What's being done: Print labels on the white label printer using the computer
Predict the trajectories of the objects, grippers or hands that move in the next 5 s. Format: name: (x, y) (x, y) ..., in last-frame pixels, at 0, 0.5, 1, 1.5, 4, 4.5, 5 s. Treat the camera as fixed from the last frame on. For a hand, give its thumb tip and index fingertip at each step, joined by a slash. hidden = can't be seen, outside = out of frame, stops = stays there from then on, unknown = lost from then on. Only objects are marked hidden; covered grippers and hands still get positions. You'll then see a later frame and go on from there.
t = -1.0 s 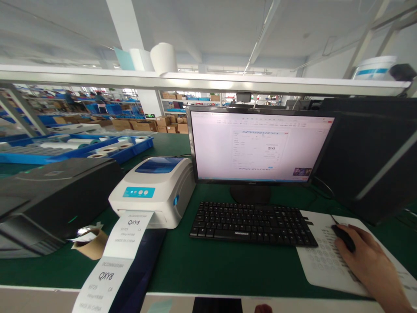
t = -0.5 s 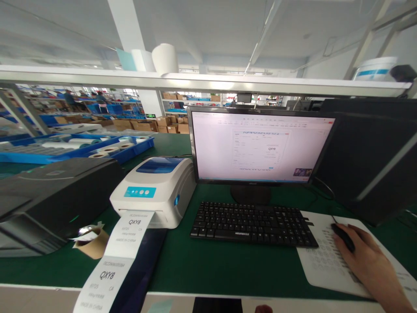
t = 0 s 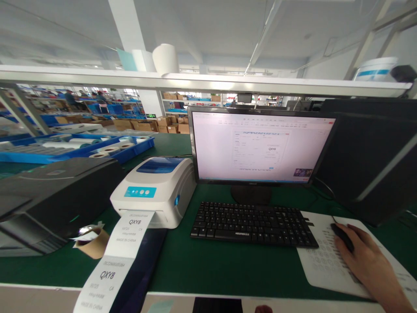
black computer mouse: (344, 237) (345, 237) (345, 237) hidden (346, 237) (361, 249) (361, 249)
left hand: (236, 265)/(238, 268) (229, 260)/(231, 261) unknown

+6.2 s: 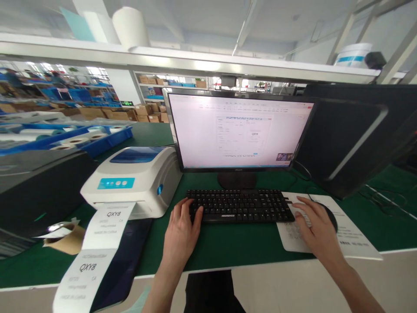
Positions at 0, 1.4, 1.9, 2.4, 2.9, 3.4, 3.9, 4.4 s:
black computer mouse: (328, 217) (317, 210) stops
right hand: (298, 214)/(294, 206) (311, 212)/(313, 202) stops

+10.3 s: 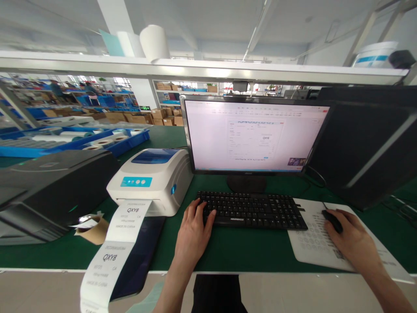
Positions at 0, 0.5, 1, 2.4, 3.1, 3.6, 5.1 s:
black computer mouse: (334, 222) (341, 228) (341, 228) (341, 228) (341, 228) (341, 228) (333, 221)
right hand: (328, 222)/(328, 211) (284, 211)/(281, 202) (273, 208)/(270, 200) (286, 213)/(279, 204) (294, 223)/(285, 216) (302, 230)/(298, 222) (328, 220)/(330, 210)

